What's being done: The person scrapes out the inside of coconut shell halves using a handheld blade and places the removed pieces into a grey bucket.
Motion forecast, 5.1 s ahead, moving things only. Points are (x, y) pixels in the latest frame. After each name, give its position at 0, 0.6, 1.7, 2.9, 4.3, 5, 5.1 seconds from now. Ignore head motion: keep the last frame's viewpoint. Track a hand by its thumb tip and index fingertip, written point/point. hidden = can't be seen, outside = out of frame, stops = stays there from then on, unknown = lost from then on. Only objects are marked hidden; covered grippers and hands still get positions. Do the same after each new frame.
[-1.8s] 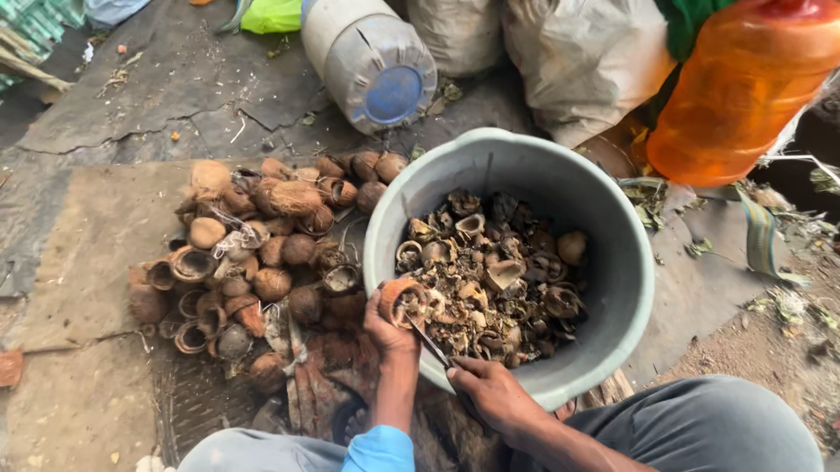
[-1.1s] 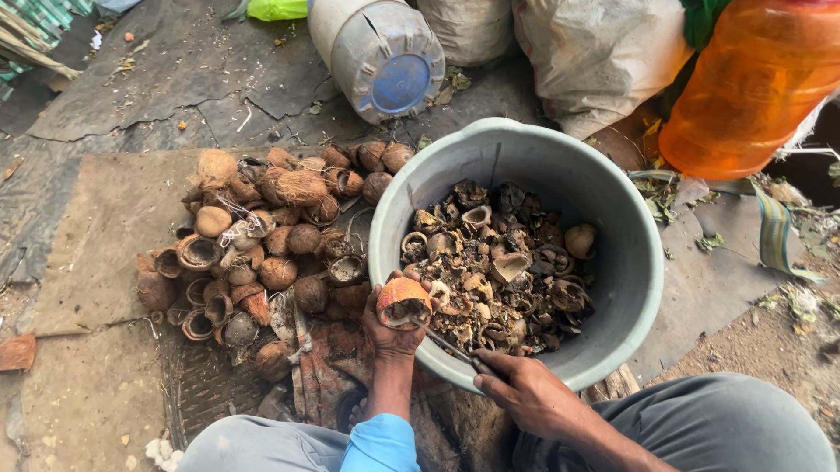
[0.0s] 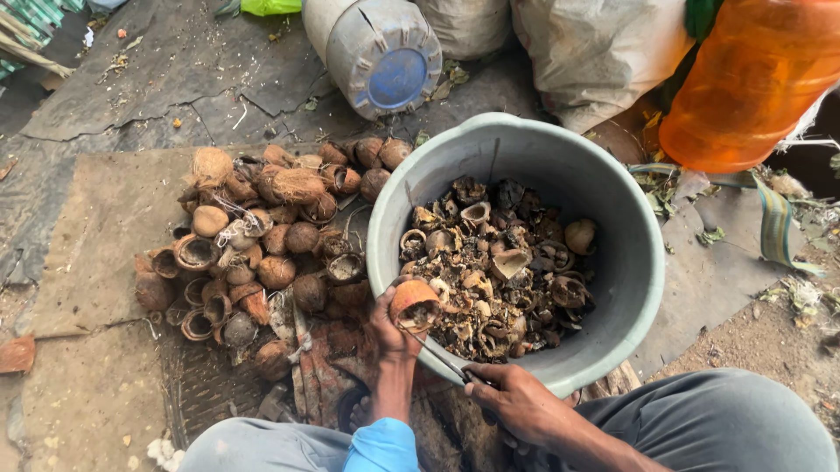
metal knife with dark handle: (446, 361) (457, 346) (446, 351) (460, 344) (459, 337) (451, 334) (440, 337)
right hand: (471, 390)/(471, 374) (474, 380)/(478, 361) (464, 381)/(463, 367) (487, 382)/(484, 350) (482, 373)/(480, 341) (478, 365)/(478, 348) (465, 379)/(459, 340)

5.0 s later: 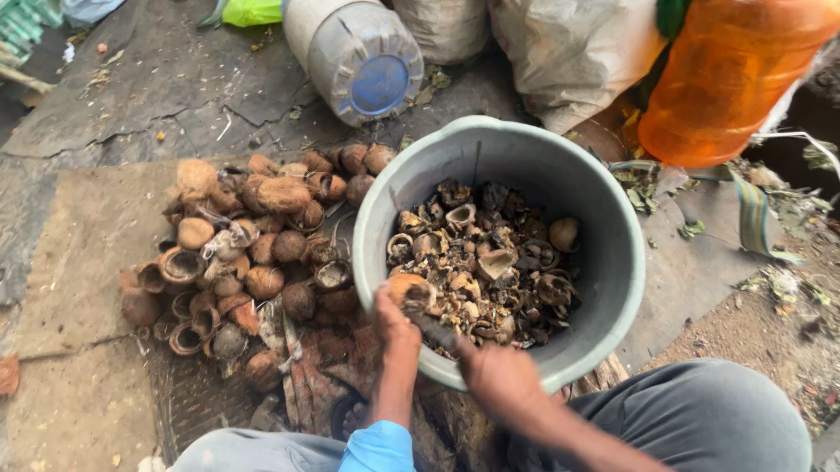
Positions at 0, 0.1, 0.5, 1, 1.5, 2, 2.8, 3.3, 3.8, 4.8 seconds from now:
brown coconut shell half: (411, 294) (400, 294) (404, 290) (393, 287) (398, 285) (404, 283) (397, 282) (390, 294) stops
metal knife with dark handle: (440, 334) (429, 338) (442, 330) (439, 322) (440, 330) (442, 334) (439, 318) (444, 321) (446, 315) (433, 349)
left hand: (383, 287)/(389, 286) (375, 293)/(392, 283) (375, 278)/(388, 267) (364, 281)/(375, 275) (371, 284)/(375, 274) (399, 276)/(388, 268) (365, 280)/(383, 266) (359, 278)/(388, 271) (372, 297)/(378, 269) (363, 281)/(379, 266)
right hand: (466, 364)/(467, 347) (454, 378)/(447, 339) (467, 371)/(465, 339) (455, 356)/(460, 332) (444, 351)/(452, 335) (456, 366)/(462, 352) (458, 358)/(459, 340) (465, 355)/(470, 326) (467, 356)/(471, 317) (461, 383)/(462, 353)

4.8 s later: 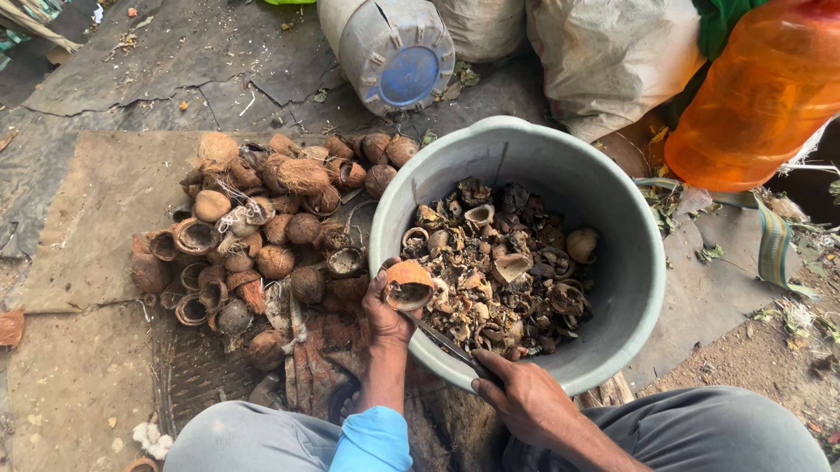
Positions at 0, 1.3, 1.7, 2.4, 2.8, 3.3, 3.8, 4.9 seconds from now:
metal knife with dark handle: (449, 347) (446, 357) (435, 359) (444, 353) (440, 337) (439, 344) (444, 347) (443, 338)
left hand: (382, 273)/(398, 259) (385, 277)/(398, 265) (366, 278)/(382, 266) (404, 283)/(408, 269) (376, 279)/(389, 266) (374, 280)/(387, 263) (396, 285)/(404, 268) (383, 275)/(391, 261)
right hand: (476, 384)/(477, 354) (457, 389)/(461, 360) (446, 379)/(447, 354) (459, 387)/(457, 368) (450, 369)/(453, 348) (472, 399)/(466, 356) (475, 397)/(470, 365) (475, 392)/(471, 356)

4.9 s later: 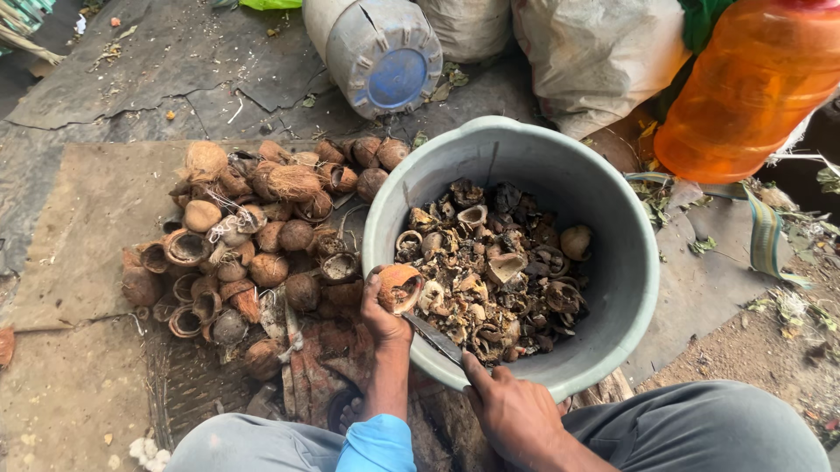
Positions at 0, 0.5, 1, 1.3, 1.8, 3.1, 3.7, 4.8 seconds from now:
brown coconut shell half: (398, 287) (392, 287) (400, 287) (417, 292) (392, 279) (404, 286) stops
metal knife with dark handle: (438, 340) (441, 357) (445, 341) (446, 343) (435, 330) (448, 333) (439, 333) (449, 333)
left hand: (377, 278)/(385, 264) (367, 278)/(378, 265) (378, 280)/(386, 265) (403, 286)/(408, 272) (371, 280)/(374, 272) (385, 279)/(390, 265) (375, 277)/(382, 267) (380, 278)/(388, 264)

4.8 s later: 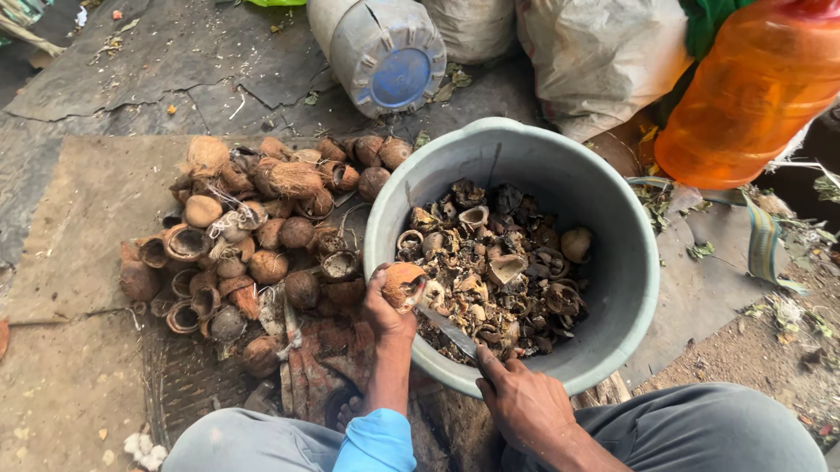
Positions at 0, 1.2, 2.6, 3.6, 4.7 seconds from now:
right hand: (483, 383)/(483, 349) (458, 379)/(460, 352) (453, 376)/(456, 357) (466, 377)/(469, 363) (451, 364)/(460, 346)

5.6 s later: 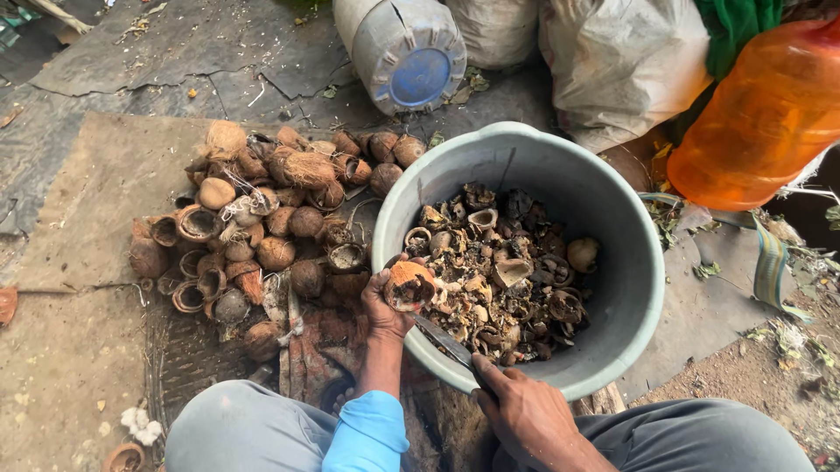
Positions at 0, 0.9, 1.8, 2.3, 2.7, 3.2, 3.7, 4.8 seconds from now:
brown coconut shell half: (409, 285) (422, 294) (427, 282) (429, 281) (425, 282) (430, 284) (422, 277) (420, 285)
metal knife with dark handle: (448, 342) (453, 343) (464, 332) (452, 335) (445, 343) (451, 334) stops
left hand: (385, 272)/(404, 255) (406, 279)/(424, 267) (404, 271)/(413, 257) (415, 274)/(425, 262) (406, 275)/(422, 267) (414, 274)/(428, 262) (406, 268)/(413, 255) (407, 275)/(417, 262)
right hand: (477, 396)/(474, 359) (481, 392)/(477, 357) (481, 372)/(490, 345) (475, 378)/(476, 351) (459, 372)/(462, 361) (469, 369)/(470, 369) (462, 371)/(465, 351) (477, 383)/(476, 354)

